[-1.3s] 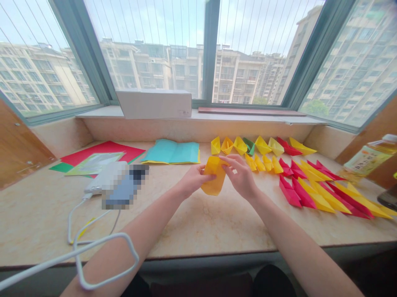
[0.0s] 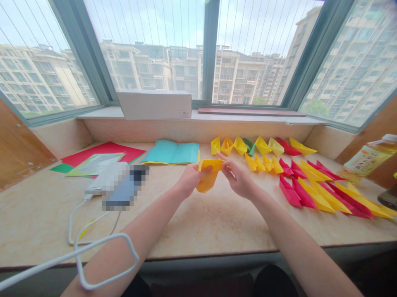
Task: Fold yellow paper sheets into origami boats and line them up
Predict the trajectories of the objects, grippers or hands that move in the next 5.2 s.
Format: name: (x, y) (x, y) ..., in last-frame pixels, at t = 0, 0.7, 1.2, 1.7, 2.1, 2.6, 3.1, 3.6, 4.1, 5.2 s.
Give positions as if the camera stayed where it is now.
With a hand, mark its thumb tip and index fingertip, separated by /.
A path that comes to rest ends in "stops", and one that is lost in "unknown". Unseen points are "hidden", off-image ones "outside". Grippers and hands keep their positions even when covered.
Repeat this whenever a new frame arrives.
partly folded yellow paper: (209, 175) (209, 172) (215, 174) (212, 177) (212, 176) (214, 175) (218, 172) (223, 171) (224, 175) (217, 186)
left hand: (214, 166)/(214, 170) (212, 168)/(210, 168) (208, 174)/(213, 171) (215, 171)/(213, 173) (218, 170)/(219, 173) (215, 165)/(217, 170) (212, 167)/(212, 158) (209, 163)/(215, 164) (218, 170)/(217, 171) (215, 181)/(215, 184)
right hand: (224, 170)/(223, 174) (220, 170)/(220, 154) (222, 175)/(212, 173) (220, 170)/(216, 170) (223, 172)/(216, 167) (223, 168)/(222, 164) (230, 169)/(222, 165) (233, 169)/(226, 169) (232, 169)/(227, 170) (218, 171)/(216, 170)

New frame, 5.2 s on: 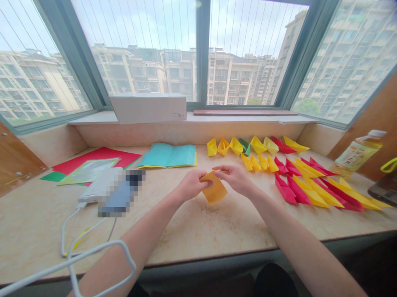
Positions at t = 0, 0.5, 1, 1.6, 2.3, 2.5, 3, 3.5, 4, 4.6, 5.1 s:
partly folded yellow paper: (214, 188) (211, 190) (209, 181) (206, 181) (202, 164) (199, 168) (207, 168) (204, 168) (204, 170) (203, 174) (208, 181)
left hand: (212, 183)/(212, 185) (207, 185)/(205, 188) (209, 172)/(207, 176) (205, 170)/(203, 176) (203, 165)/(207, 167) (199, 162)/(201, 165) (204, 168)/(206, 165) (195, 159)/(204, 164) (204, 167)/(203, 165) (203, 165)/(205, 169) (210, 173)/(210, 178)
right hand: (215, 172)/(212, 172) (211, 182)/(210, 183) (217, 171)/(216, 174) (213, 173)/(214, 176) (207, 177)/(201, 174) (207, 178)/(203, 171) (213, 171)/(213, 169) (217, 173)/(215, 178) (215, 176)/(208, 167) (214, 176)/(206, 167) (215, 170)/(213, 173)

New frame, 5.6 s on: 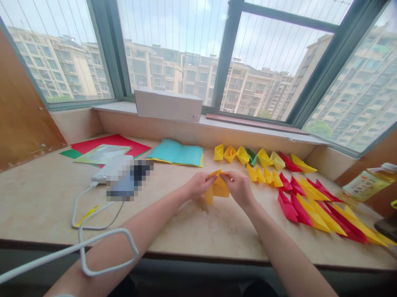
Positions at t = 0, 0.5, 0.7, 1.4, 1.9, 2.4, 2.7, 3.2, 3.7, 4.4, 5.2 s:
partly folded yellow paper: (216, 186) (215, 180) (214, 180) (216, 183) (215, 180) (215, 182) (215, 186) (216, 183) (219, 181) (212, 173) (215, 167)
left hand: (218, 179)/(216, 188) (216, 177)/(216, 180) (216, 177)/(216, 178) (218, 179)/(219, 182) (217, 173)/(215, 180) (215, 172)/(215, 169) (213, 175)/(213, 175) (212, 173)/(213, 170) (215, 167)/(219, 167) (212, 167)/(208, 164) (218, 172)/(217, 171)
right hand: (221, 175)/(219, 177) (221, 176)/(219, 169) (223, 177)/(218, 173) (222, 174)/(222, 172) (221, 175)/(219, 167) (223, 178)/(214, 168) (220, 179)/(212, 171) (221, 178)/(216, 171) (225, 177)/(219, 172) (224, 175)/(223, 164) (223, 176)/(224, 165)

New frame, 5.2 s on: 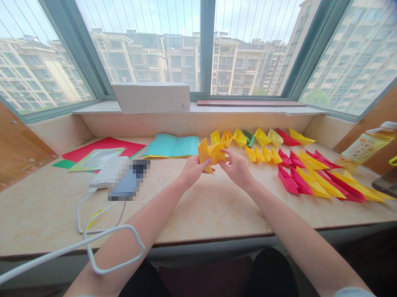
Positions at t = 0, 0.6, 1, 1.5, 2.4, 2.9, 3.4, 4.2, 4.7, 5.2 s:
partly folded yellow paper: (211, 154) (210, 152) (209, 152) (207, 154) (210, 160) (212, 164) (215, 161) (219, 158) (219, 159) (218, 161)
left hand: (214, 159)/(213, 158) (208, 152)/(212, 154) (209, 153)/(212, 157) (213, 157)/(213, 159) (215, 161)/(215, 161) (210, 159)/(209, 158) (208, 156)/(211, 154) (210, 159)/(215, 152) (212, 155)/(208, 150) (212, 159)/(211, 157)
right hand: (221, 162)/(220, 151) (219, 161)/(216, 161) (218, 167)/(211, 169) (216, 169)/(210, 170) (219, 163)/(212, 152) (223, 164)/(212, 157) (222, 159)/(222, 147) (231, 156)/(227, 154) (229, 156)/(224, 153) (225, 154)/(223, 152)

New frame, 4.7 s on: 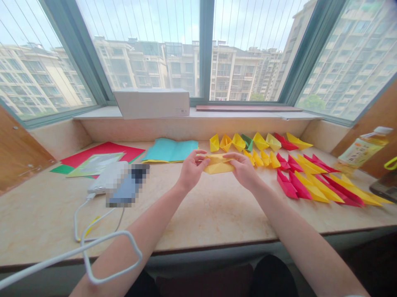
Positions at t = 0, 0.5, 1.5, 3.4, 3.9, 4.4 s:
partly folded yellow paper: (218, 164) (217, 166) (210, 162) (211, 167) (203, 156) (211, 162)
left hand: (211, 160)/(207, 155) (211, 164)/(210, 161) (207, 161)/(204, 166) (207, 165)/(205, 169) (199, 156)/(195, 154) (210, 164)/(209, 155)

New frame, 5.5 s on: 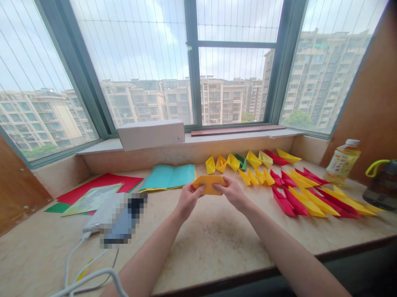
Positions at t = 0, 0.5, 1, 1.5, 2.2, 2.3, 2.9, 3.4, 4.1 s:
left hand: (206, 186)/(207, 182) (197, 180)/(198, 179) (206, 187)/(200, 175) (206, 186)/(202, 183) (209, 187)/(206, 184) (209, 186)/(208, 187) (211, 188)/(210, 190) (212, 190)/(212, 191) (211, 190)/(210, 195)
right hand: (214, 184)/(212, 181) (217, 190)/(211, 184) (219, 188)/(212, 191) (220, 181)/(218, 173) (219, 180)/(216, 172) (219, 179)/(215, 176) (217, 183)/(215, 178) (217, 183)/(217, 180) (217, 184)/(218, 183)

